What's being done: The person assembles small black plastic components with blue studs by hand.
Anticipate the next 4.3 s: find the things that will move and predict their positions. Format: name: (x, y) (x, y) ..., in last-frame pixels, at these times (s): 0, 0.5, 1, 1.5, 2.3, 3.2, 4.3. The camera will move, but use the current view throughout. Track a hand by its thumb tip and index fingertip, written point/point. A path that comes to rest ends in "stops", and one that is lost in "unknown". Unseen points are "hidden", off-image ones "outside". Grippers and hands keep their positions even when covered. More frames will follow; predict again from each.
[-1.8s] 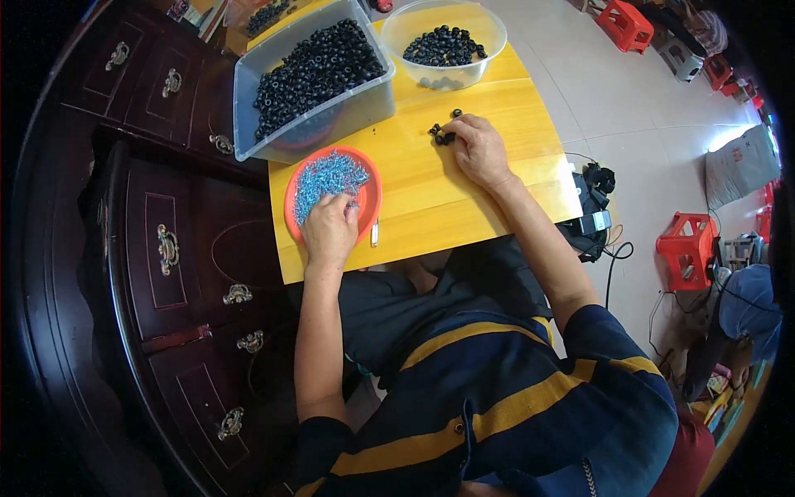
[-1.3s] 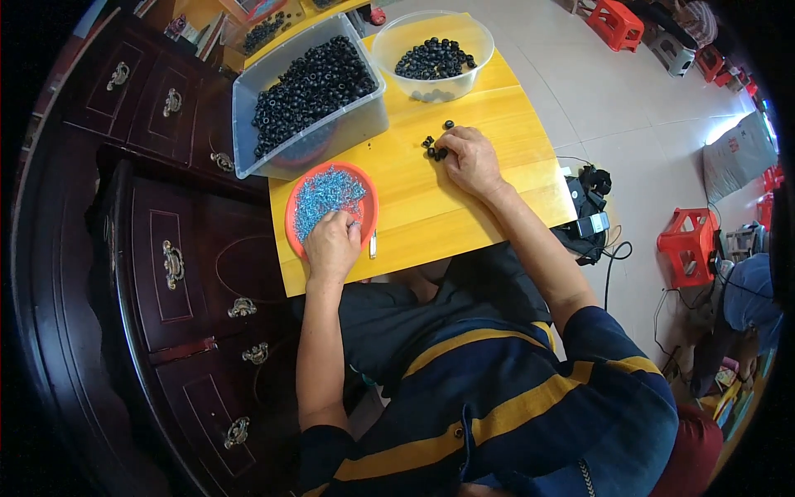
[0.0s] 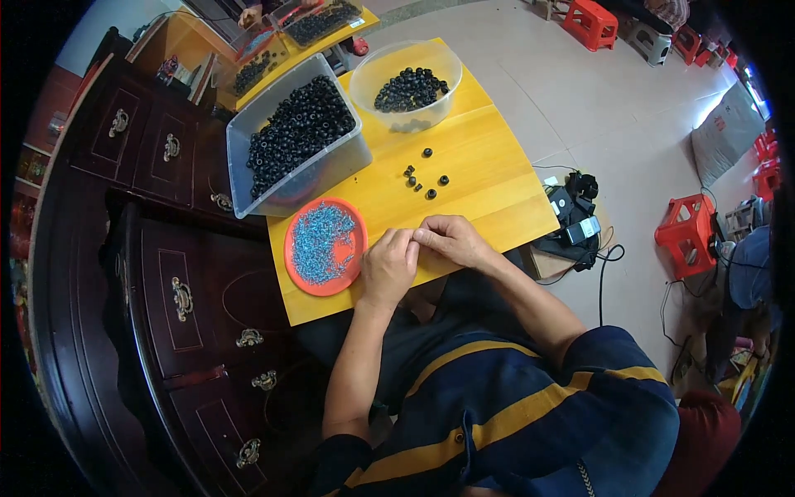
left hand: (413, 241)/(410, 238) (419, 234)/(418, 229) (415, 232)/(416, 239) (417, 236)/(419, 236) (403, 229)/(406, 228) (406, 229)/(410, 228) (410, 233)/(412, 231)
right hand: (417, 232)/(420, 239) (426, 228)/(426, 238) (425, 234)/(427, 242) (426, 236)/(429, 243) (434, 176)/(435, 173) (445, 173)/(445, 171) (419, 231)/(418, 234)

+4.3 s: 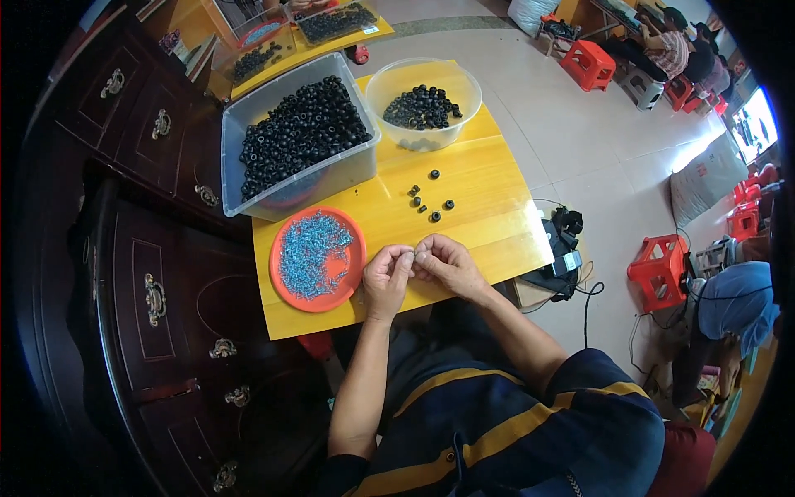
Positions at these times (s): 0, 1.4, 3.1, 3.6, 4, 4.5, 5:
left hand: (410, 255)/(411, 252) (410, 257)/(411, 256) (411, 257)/(410, 254) (409, 261)/(409, 259) (406, 262)/(406, 262) (400, 261)/(403, 268) (408, 262)/(409, 264)
right hand: (421, 253)/(418, 256) (420, 258)/(419, 260) (422, 251)/(419, 255) (419, 254)/(415, 260) (415, 260)/(414, 261) (434, 234)/(434, 237) (438, 195)/(439, 190)

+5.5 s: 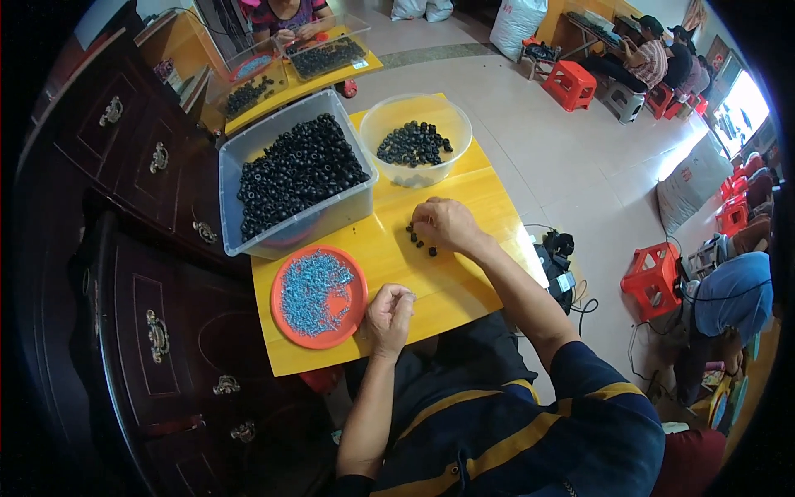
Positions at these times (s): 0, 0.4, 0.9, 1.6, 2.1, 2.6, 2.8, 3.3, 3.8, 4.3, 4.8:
small black plastic ring component: hidden hidden hidden (433, 209) (421, 295) (426, 293) (427, 292) (432, 290) (446, 277) (452, 271) (451, 273)
left hand: (407, 295)/(409, 296) (408, 297)/(409, 297) (407, 297)/(409, 297) (408, 297)/(409, 296) (405, 295)/(405, 293) (414, 299)/(414, 295) (419, 301)/(420, 288) (431, 297)/(431, 278) (436, 297)/(435, 284) (412, 268)/(410, 255) (419, 257)/(415, 251)
right hand: (420, 226)/(422, 220) (414, 221)/(415, 221) (427, 209)/(427, 202) (432, 215)/(434, 209) (424, 299)/(423, 292) (427, 295)/(425, 292) (429, 292)/(425, 290) (436, 284)/(430, 284) (455, 275)/(448, 273) (462, 269)/(447, 261) (461, 270)/(446, 264)

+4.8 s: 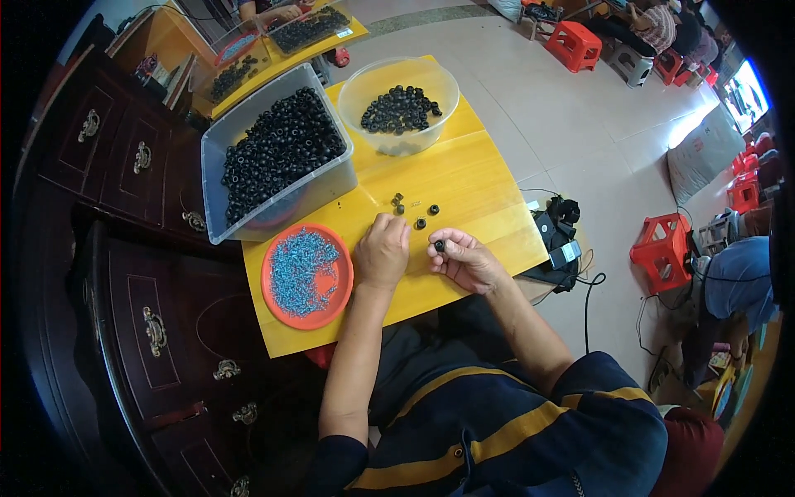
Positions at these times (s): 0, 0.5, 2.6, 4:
small black plastic ring component: (440, 246) (428, 250) (410, 286) (417, 312)
left hand: (408, 229)/(404, 222) (396, 249)/(391, 242) (404, 293)/(401, 284) (427, 322)/(421, 298)
right hand: (450, 243)/(435, 237) (439, 248)/(425, 243) (417, 280)/(409, 278) (425, 311)/(422, 288)

